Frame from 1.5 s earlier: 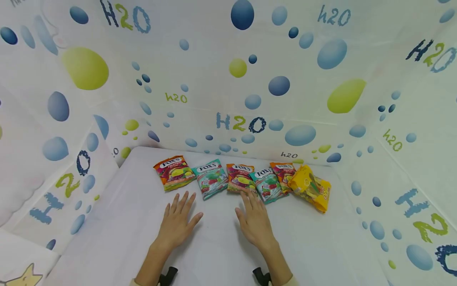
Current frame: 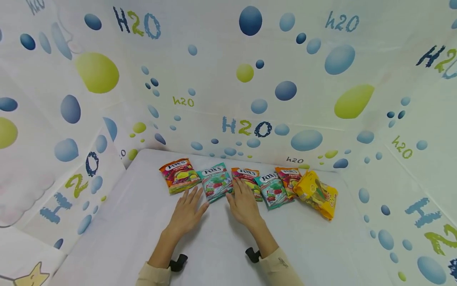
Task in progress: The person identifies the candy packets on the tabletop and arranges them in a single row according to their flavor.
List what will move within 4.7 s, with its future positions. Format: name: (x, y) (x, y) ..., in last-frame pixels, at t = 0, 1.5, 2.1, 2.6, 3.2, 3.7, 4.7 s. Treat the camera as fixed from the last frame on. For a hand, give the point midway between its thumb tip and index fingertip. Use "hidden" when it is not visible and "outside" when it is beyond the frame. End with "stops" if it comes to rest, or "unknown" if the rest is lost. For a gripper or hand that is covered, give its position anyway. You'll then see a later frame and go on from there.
teal Fox's candy packet: (216, 182) (216, 182) (213, 181) (213, 181) (210, 182) (209, 183) (206, 183)
left hand: (200, 196) (203, 191) (203, 190) (203, 189) (200, 185) (199, 184) (191, 185)
right hand: (225, 187) (219, 182) (217, 180) (217, 179) (216, 179) (214, 180) (213, 181)

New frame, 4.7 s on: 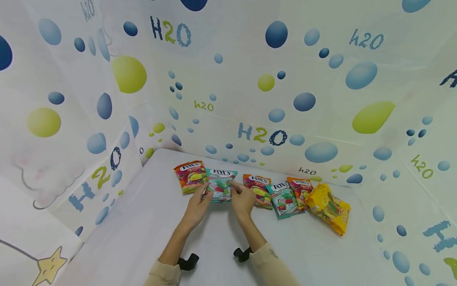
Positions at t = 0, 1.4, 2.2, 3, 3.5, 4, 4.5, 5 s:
teal Fox's candy packet: (221, 185) (201, 197) (190, 203) (183, 207) (182, 210) (177, 213) stops
left hand: (205, 187) (182, 197) (171, 202) (163, 204) (161, 205) (157, 208) (157, 209) (156, 214)
right hand: (226, 184) (205, 197) (194, 204) (186, 209) (184, 211) (180, 214) (180, 214) (181, 219)

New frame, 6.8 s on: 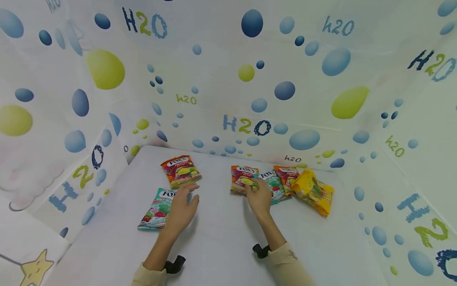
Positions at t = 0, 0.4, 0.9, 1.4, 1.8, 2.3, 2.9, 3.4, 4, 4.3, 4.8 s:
teal Fox's candy packet: (273, 187) (273, 187) (273, 187) (269, 184) (269, 184) (268, 185) (267, 187) (265, 185) (263, 180) (259, 180) (254, 181)
left hand: (193, 191) (217, 192) (241, 200) (254, 198) (260, 196) (260, 196) (255, 193) (253, 192) (247, 187) (242, 186) (235, 185)
right hand: (243, 182) (258, 183) (263, 183) (264, 182) (268, 181) (270, 183) (271, 186) (272, 182) (270, 180) (266, 180) (261, 181)

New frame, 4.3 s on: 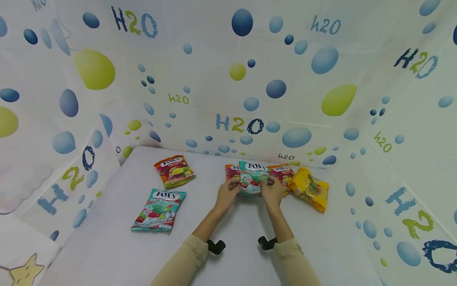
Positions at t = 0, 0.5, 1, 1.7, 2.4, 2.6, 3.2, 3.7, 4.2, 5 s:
teal Fox's candy packet: (252, 178) (248, 178) (243, 180) (234, 186) (225, 190) (223, 191) (216, 195) (210, 199) (205, 203) (197, 210)
left hand: (235, 184) (229, 184) (223, 186) (211, 190) (201, 193) (199, 194) (193, 198) (188, 202) (181, 205) (176, 211)
right hand: (260, 178) (255, 179) (251, 182) (241, 186) (231, 190) (229, 191) (223, 195) (218, 198) (212, 203) (204, 207)

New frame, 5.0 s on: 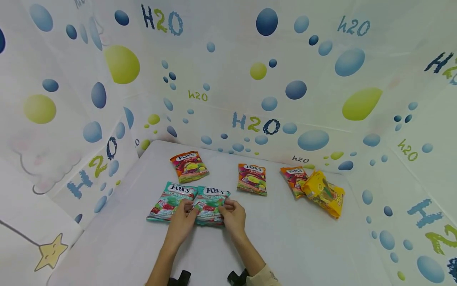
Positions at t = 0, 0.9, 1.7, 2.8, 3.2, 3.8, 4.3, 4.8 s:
left hand: (190, 205) (188, 207) (174, 201) (170, 179) (171, 174) (175, 171) stops
right hand: (217, 204) (210, 206) (216, 204) (206, 176) (205, 172) (203, 168) (199, 166) (198, 169)

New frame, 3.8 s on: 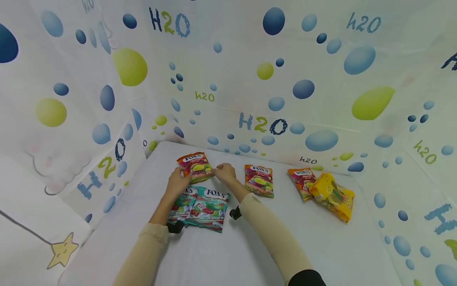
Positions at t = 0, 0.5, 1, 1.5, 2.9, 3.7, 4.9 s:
orange-red Fox's fruit candy packet: (196, 168) (195, 167) (197, 169) (198, 169) (210, 166) (218, 170) (237, 187)
left hand: (182, 172) (183, 170) (182, 169) (181, 168) (191, 165) (198, 169) (215, 184)
right hand: (209, 169) (206, 167) (204, 170) (204, 169) (215, 168) (223, 171) (243, 189)

